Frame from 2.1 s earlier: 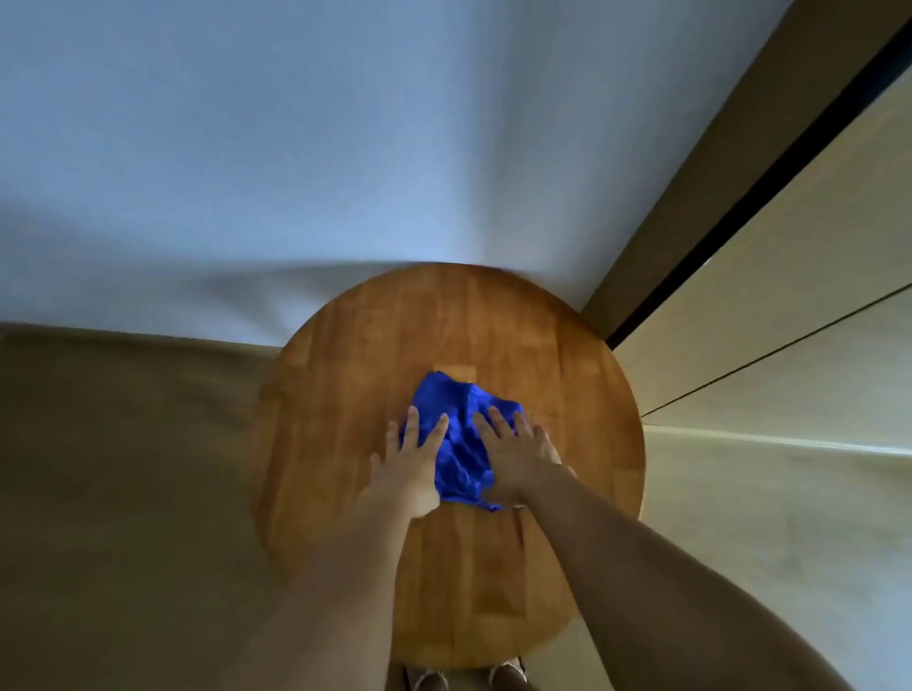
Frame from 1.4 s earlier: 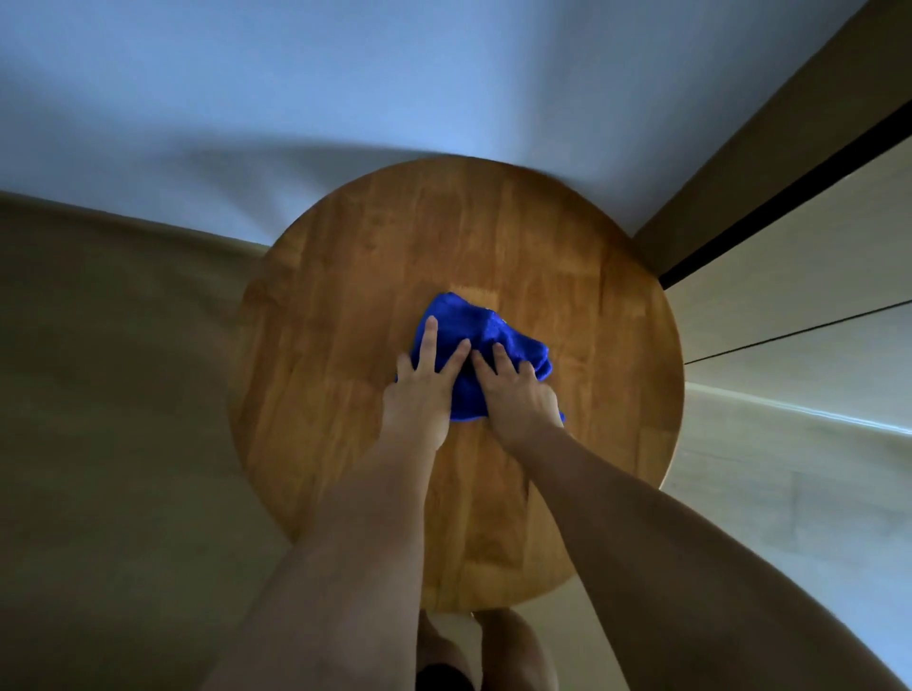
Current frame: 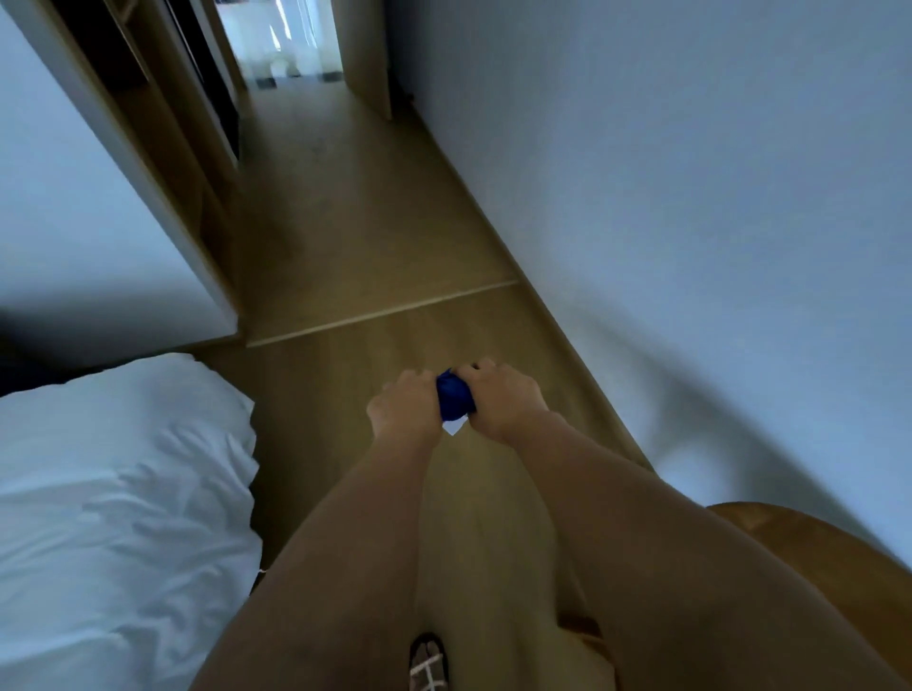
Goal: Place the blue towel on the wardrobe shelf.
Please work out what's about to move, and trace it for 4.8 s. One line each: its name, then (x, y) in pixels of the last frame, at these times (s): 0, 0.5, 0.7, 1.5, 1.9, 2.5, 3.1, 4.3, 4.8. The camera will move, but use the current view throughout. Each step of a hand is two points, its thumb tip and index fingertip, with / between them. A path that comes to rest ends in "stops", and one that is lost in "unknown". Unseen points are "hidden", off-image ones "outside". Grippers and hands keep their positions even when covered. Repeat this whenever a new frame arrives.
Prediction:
blue towel: (455, 395) (390, 326) (386, 285) (366, 160) (332, 119) (312, 81) (284, 63) (160, 13) outside
left hand: (424, 407)/(428, 384) (355, 325)/(360, 305) (356, 279)/(361, 262) (344, 144)/(347, 135) (310, 101)/(311, 93) (295, 59)/(297, 53) (273, 41)/(268, 33) outside outside
right hand: (471, 404)/(453, 372) (396, 319)/(380, 293) (393, 275)/(378, 251) (372, 136)/(359, 126) (335, 93)/(323, 84) (316, 48)/(304, 46) (288, 31)/(276, 28) outside outside

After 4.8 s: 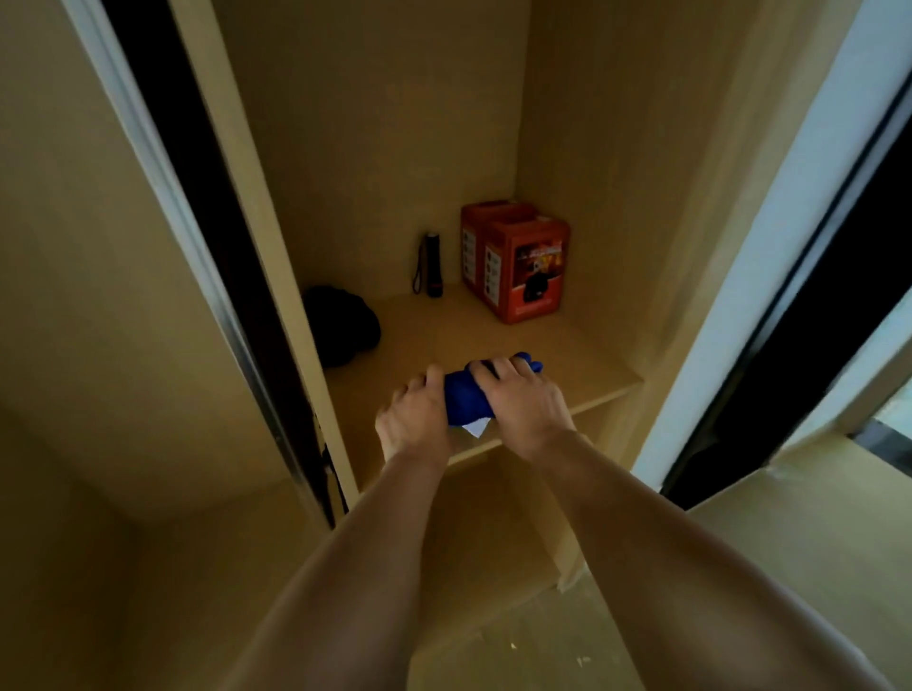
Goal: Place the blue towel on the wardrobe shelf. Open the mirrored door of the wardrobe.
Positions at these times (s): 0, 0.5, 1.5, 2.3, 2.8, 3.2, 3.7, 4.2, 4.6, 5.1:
blue towel: (469, 395) (441, 410) (425, 384) (450, 383) stops
framed mirrored wardrobe door: (200, 256) (200, 256) (200, 256) (175, 177) (181, 201) (181, 221) (175, 246) (174, 323) (121, 390) (70, 559)
left hand: (442, 424)/(433, 371) (449, 435)/(412, 401) (411, 427)/(409, 420) (227, 387)/(217, 330) (226, 363)/(245, 340) (226, 386)/(249, 358) (241, 445)/(274, 430) (245, 565)/(294, 545) (249, 684)/(311, 679) outside
right hand: (495, 406)/(473, 361) (469, 413)/(466, 391) (442, 414)/(429, 388) (268, 347)/(259, 347) (253, 337)/(265, 335) (256, 345)/(269, 344) (279, 389)/(283, 405) (291, 477)/(294, 500) (306, 568)/(307, 592) outside/(348, 657)

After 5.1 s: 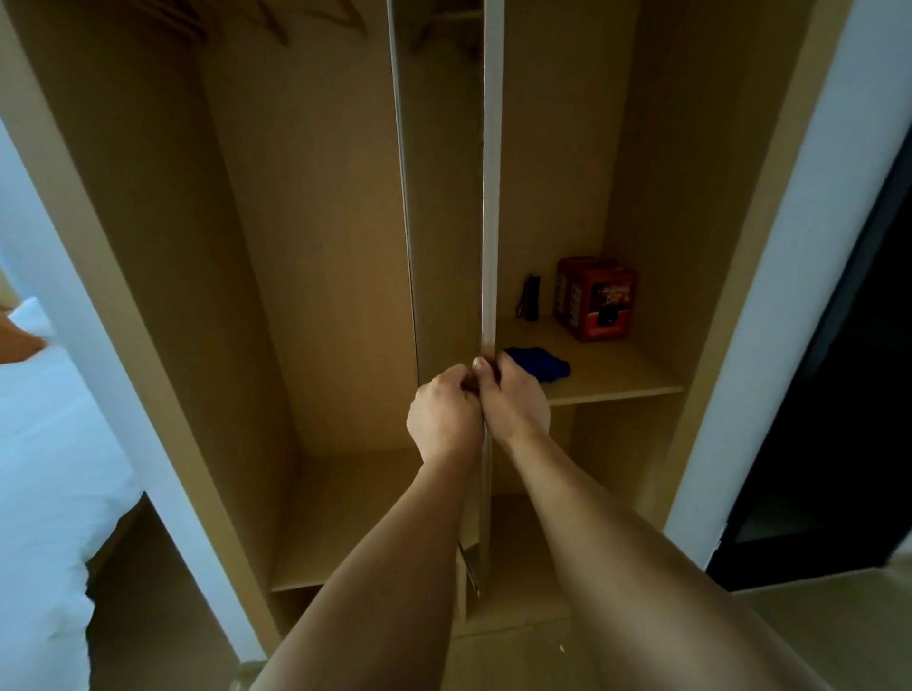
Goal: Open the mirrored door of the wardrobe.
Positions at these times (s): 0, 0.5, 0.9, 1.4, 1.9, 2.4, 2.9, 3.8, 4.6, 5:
framed mirrored wardrobe door: (449, 264) (453, 258) (466, 237) (458, 244) (445, 238) (435, 238) (434, 236) (435, 234) (423, 258) (423, 258)
left hand: (458, 380)/(478, 391) (468, 383)/(488, 375) (446, 387)/(462, 369) (395, 346)/(367, 361) (320, 334)/(310, 349) (324, 321)/(325, 337) (327, 311)/(331, 325) (351, 324)/(338, 355) (568, 385)/(556, 363) (544, 359)/(518, 356)
right hand: (479, 355)/(477, 362) (495, 356)/(490, 369) (551, 342)/(545, 355) (576, 318)/(573, 332) (570, 311)/(568, 328) (555, 302)/(553, 318) (549, 291)/(549, 308) (545, 301)/(542, 314) (596, 371)/(586, 365) (556, 386)/(549, 351)

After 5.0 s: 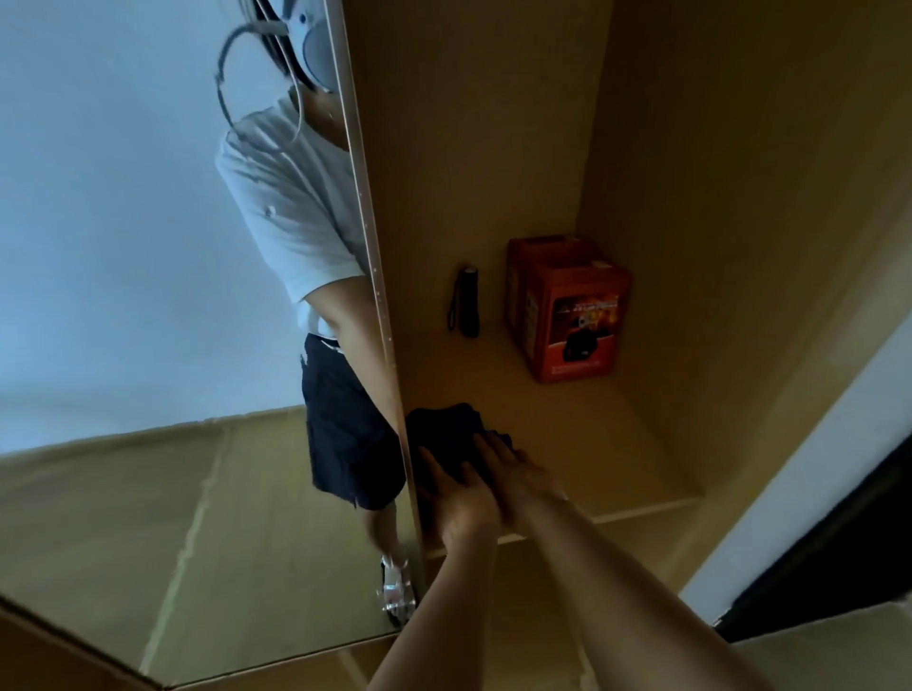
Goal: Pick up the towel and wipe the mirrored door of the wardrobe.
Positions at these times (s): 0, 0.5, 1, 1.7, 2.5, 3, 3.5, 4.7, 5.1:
blue towel: (453, 439) (474, 457) (509, 552) outside (186, 669) hidden hidden hidden hidden
framed mirrored wardrobe door: (192, 313) (192, 313) (192, 313) (192, 313) (192, 313) (191, 240) (230, 196) (237, 92) (233, 93)
left hand: (459, 461)/(418, 448) (477, 458)/(408, 472) (514, 534)/(483, 531) (454, 626)/(417, 557) (129, 553)/(206, 532) outside outside outside outside
right hand: (482, 503)/(475, 430) (486, 491)/(489, 457) (508, 526)/(507, 540) (478, 636)/(489, 617) (163, 590)/(232, 462) unknown

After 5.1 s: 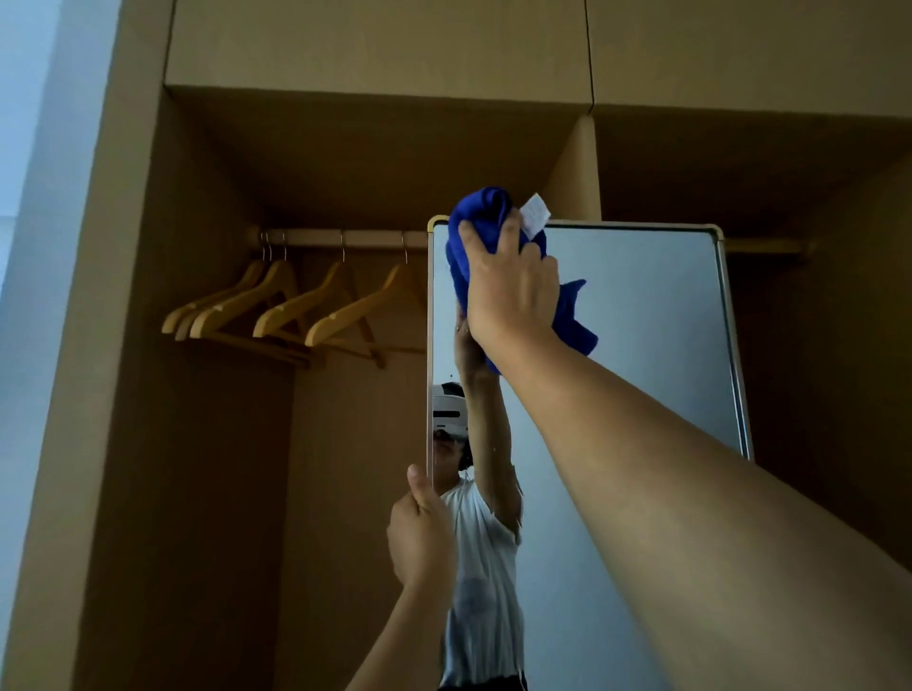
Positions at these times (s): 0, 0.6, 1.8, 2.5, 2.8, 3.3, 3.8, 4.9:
blue towel: (510, 274) (502, 300) (593, 299) (637, 288) (694, 297) (718, 313) (670, 332) (510, 350)
right hand: (485, 275)/(473, 211) (466, 307)/(446, 257) (555, 292)/(558, 232) (599, 288)/(599, 224) (656, 288)/(675, 224) (676, 303)/(711, 238) (633, 315)/(671, 256) (480, 368)/(457, 314)

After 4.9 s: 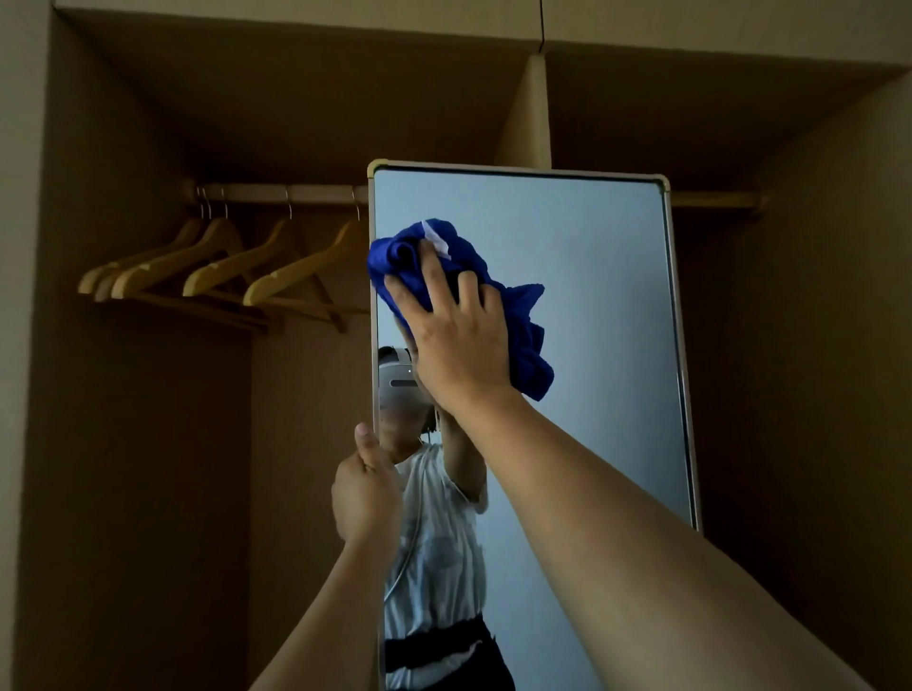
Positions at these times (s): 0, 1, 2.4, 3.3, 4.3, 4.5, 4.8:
blue towel: (456, 303) (483, 354) (668, 341) (602, 404) (456, 448) (463, 479) (471, 503)
framed mirrored wardrobe door: (534, 470) (528, 479) (528, 471) (530, 485) (536, 491) stops
left hand: (354, 423)/(390, 474) (353, 422)/(389, 468) (349, 425)/(384, 467) (356, 455)/(388, 498) (358, 464)/(390, 505) (364, 482)/(392, 501) (376, 483)/(400, 491)
right hand: (426, 323)/(399, 266) (455, 368)/(420, 345) (635, 336)/(657, 269) (567, 418)/(566, 360) (440, 468)/(396, 439) (444, 497)/(399, 472) (454, 517)/(404, 494)

